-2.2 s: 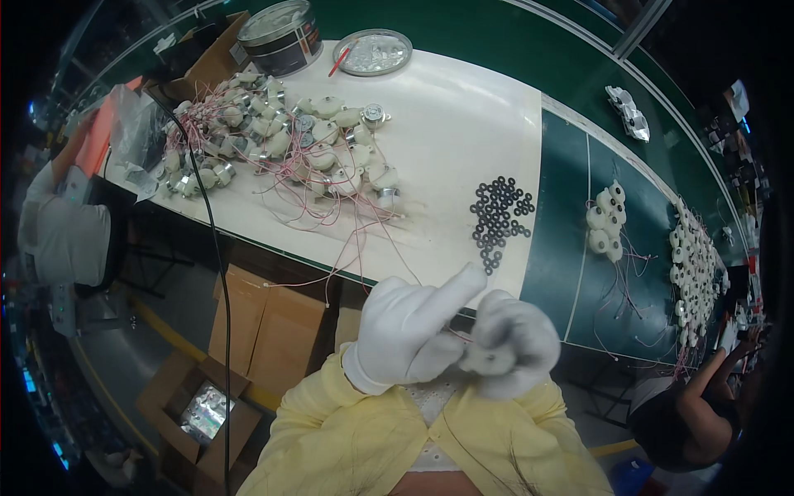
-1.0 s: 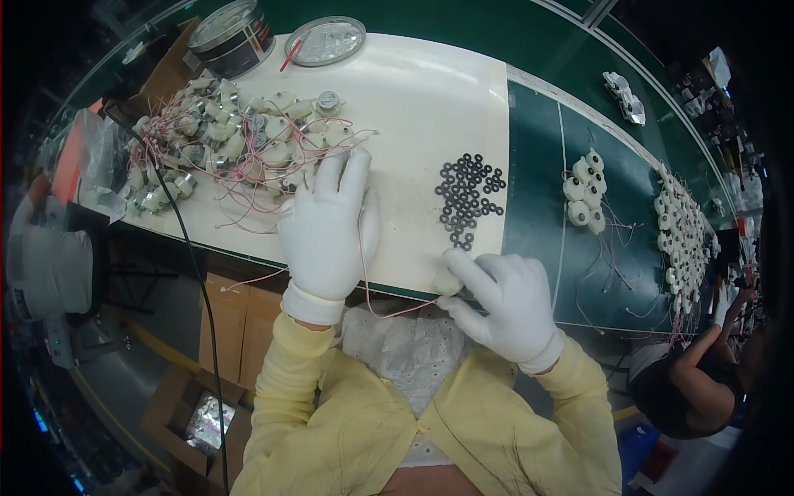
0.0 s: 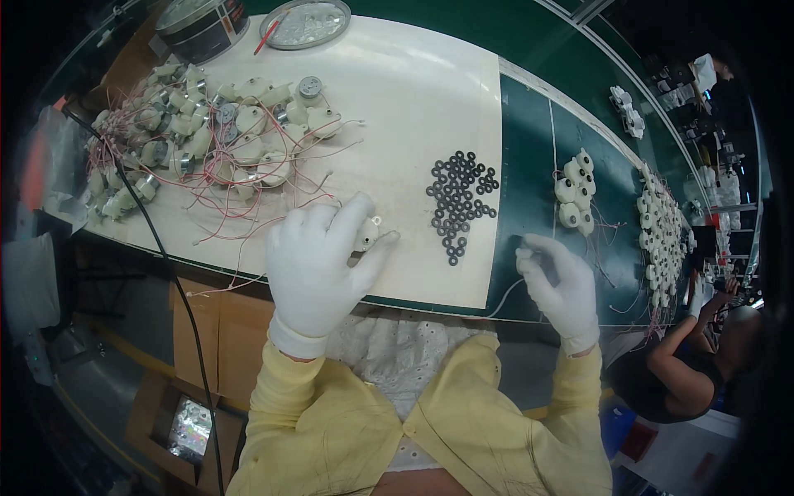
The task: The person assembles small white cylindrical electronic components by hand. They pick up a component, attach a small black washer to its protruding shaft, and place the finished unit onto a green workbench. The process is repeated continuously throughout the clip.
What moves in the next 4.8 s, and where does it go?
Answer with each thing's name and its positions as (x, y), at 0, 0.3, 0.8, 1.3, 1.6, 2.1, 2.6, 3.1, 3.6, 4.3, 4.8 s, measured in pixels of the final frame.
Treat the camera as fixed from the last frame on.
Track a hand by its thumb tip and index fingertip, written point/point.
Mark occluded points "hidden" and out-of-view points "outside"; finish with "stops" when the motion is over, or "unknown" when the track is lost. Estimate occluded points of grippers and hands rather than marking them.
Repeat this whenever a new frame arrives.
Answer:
white motor with red wires: (526, 259) (524, 240) (522, 232) (503, 231) (510, 261) (551, 263) (575, 240) stops
white motor with red wires: (367, 234) (364, 235) (365, 237) (364, 234) (365, 238) (365, 235) (362, 234) (375, 244) (518, 329) (550, 347) (519, 239)
small black washer: hidden hidden hidden hidden hidden (556, 260) (577, 235) hidden hidden hidden hidden
left hand: (379, 238)/(364, 210) (386, 240)/(367, 212) (391, 246)/(368, 212) (389, 244)/(369, 211) (383, 247)/(365, 214) (381, 239)/(365, 209) (368, 238)/(357, 202) (386, 256)/(382, 213) (474, 375)/(501, 300) (323, 85)/(302, 90) (382, 200)/(386, 186)
right hand: (520, 266)/(524, 241) (528, 238)/(526, 223) (525, 230)/(523, 212) (508, 236)/(508, 218) (509, 265)/(512, 247) (566, 268)/(570, 249) (565, 266)/(568, 249) (499, 298)/(512, 273) (536, 321)/(504, 255) (553, 279)/(504, 315) (514, 244)/(518, 217)

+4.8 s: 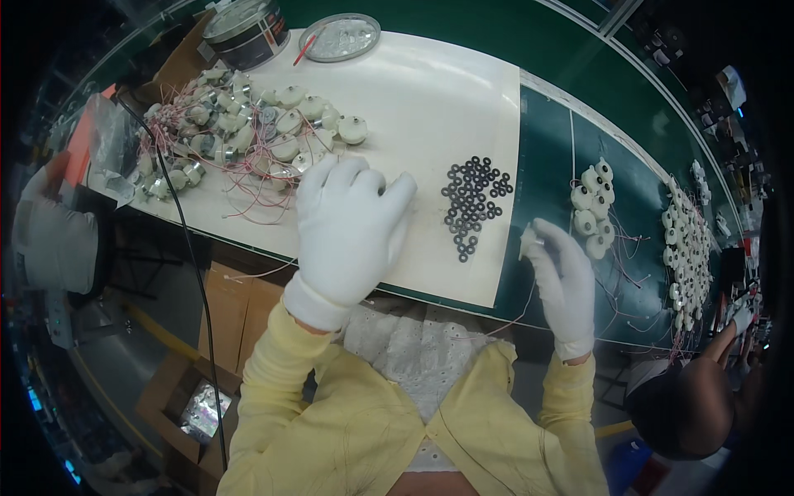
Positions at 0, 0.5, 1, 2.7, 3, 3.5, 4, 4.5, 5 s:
white motor with red wires: (531, 243) (525, 217) (517, 231) (626, 232) (610, 214) stops
white motor with red wires: hidden hidden hidden (387, 218) (387, 219) (454, 305) (527, 278) (532, 258) (521, 235)
white motor with red wires: (352, 129) (352, 129) (352, 129) (352, 129) (352, 129) (352, 129) (366, 154) (380, 180) (395, 209)
left hand: (399, 199)/(403, 186) (392, 228)/(391, 201) (392, 233)/(388, 201) (370, 227)/(369, 197) (371, 228)/(369, 197) (440, 308)/(433, 253) (386, 147)/(389, 107) (391, 210)/(403, 168) (398, 221)/(391, 186)
right hand: (529, 250)/(534, 224) (529, 223)/(527, 197) (525, 240)/(512, 219) (619, 247)/(626, 208) (617, 232)/(619, 194) (428, 338)/(449, 296) (513, 292)/(521, 247) (541, 261)/(551, 237) (522, 239)/(529, 220)

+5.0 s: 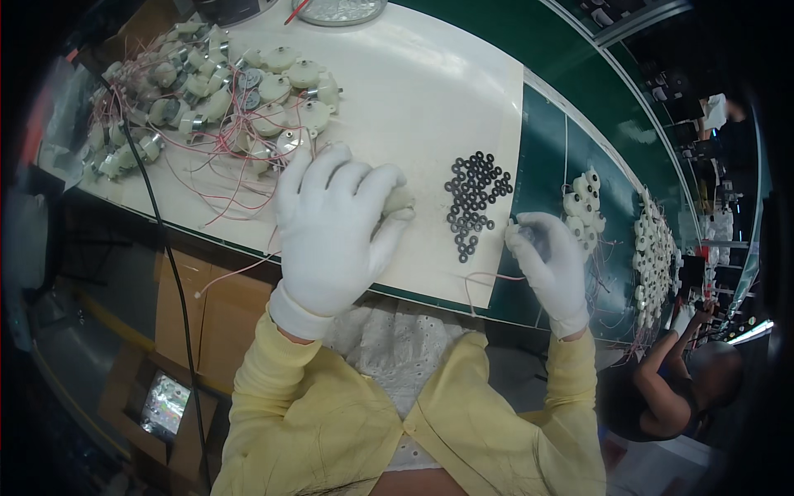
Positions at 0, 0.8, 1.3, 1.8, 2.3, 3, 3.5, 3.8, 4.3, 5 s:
white motor with red wires: (515, 236) (503, 218) (501, 228) (503, 228) (499, 224) (502, 240) (526, 253) (526, 253) (608, 266) (599, 225)
white motor with red wires: (397, 201) (402, 202) (402, 203) (404, 202) (404, 202) (402, 202) (395, 204) (387, 201) (369, 201) (368, 214)
small black washer: hidden (492, 224) (493, 232) (494, 231) (491, 227) (512, 237) (526, 245) (526, 245) hidden hidden
left hand: (394, 213)/(393, 175) (397, 216)/(399, 177) (399, 214)/(399, 179) (397, 216)/(398, 178) (397, 217)/(399, 178) (400, 214)/(399, 181) (385, 215)/(393, 175) (380, 213)/(386, 173) (367, 212)/(366, 171) (375, 230)/(351, 160)
right hand: (513, 238)/(519, 219) (507, 235)/(508, 206) (516, 246)/(509, 218) (518, 246)/(513, 223) (513, 241)/(510, 216) (515, 250)/(507, 237) (534, 291)/(516, 272) (531, 290)/(559, 246) (595, 273)/(608, 249) (600, 270)/(635, 231)

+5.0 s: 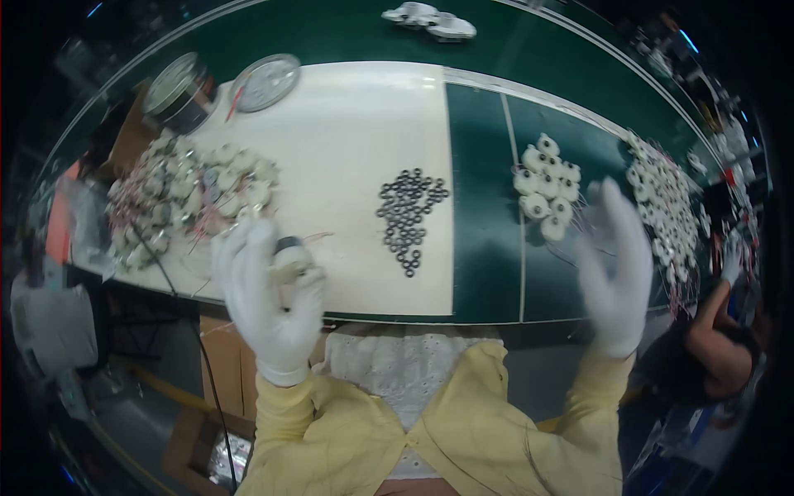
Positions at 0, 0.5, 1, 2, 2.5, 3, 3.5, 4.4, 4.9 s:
white motor with red wires: (292, 259) (480, 310) (480, 268) (442, 225) (457, 259) (460, 264) (506, 258) (478, 258) (478, 258)
white motor with red wires: (259, 193) (259, 193) (268, 201) (288, 219) stops
small black washer: hidden hidden hidden hidden hidden hidden (515, 253) (486, 251) (486, 251)
left hand: (315, 269)/(268, 224) (400, 344)/(387, 284) (280, 179)/(274, 159) (351, 246)/(339, 208) (364, 251)/(345, 225) (360, 250)/(345, 224) (357, 253)/(345, 228) (347, 254)/(339, 230) (346, 252)/(340, 228)
right hand: (576, 241)/(598, 182) (498, 349)/(478, 226) (486, 279)/(470, 243) (464, 241)/(442, 211) (480, 270)/(463, 255) (469, 264)/(471, 252) (523, 264)/(517, 243) (496, 303)/(541, 147) (478, 269)/(500, 176)

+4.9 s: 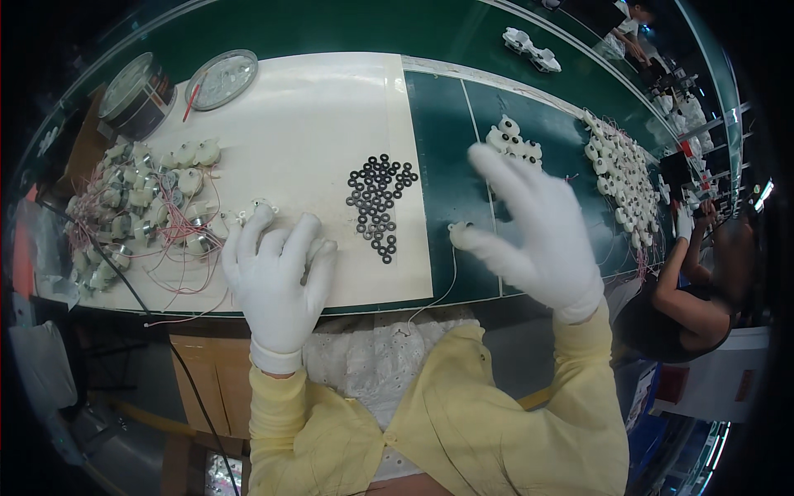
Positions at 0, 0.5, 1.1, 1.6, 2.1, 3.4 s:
white motor with red wires: (462, 234) (598, 119) (529, 131) hidden hidden hidden
white motor with red wires: hidden (312, 255) (317, 256) (315, 264) (507, 268) (425, 218)
white motor with red wires: (263, 212) (263, 212) (263, 212) (263, 212) (263, 212) (308, 240)
left hand: (319, 246)/(311, 220) (315, 249)/(308, 226) (323, 255)/(313, 222) (323, 273)/(296, 222) (293, 276)/(294, 244) (330, 255)/(318, 217)
right hand: (461, 246)/(475, 154) (563, 112)/(565, 105) (520, 113)/(527, 134) (516, 127)/(519, 98) (551, 312)/(459, 194) (422, 237)/(414, 199)

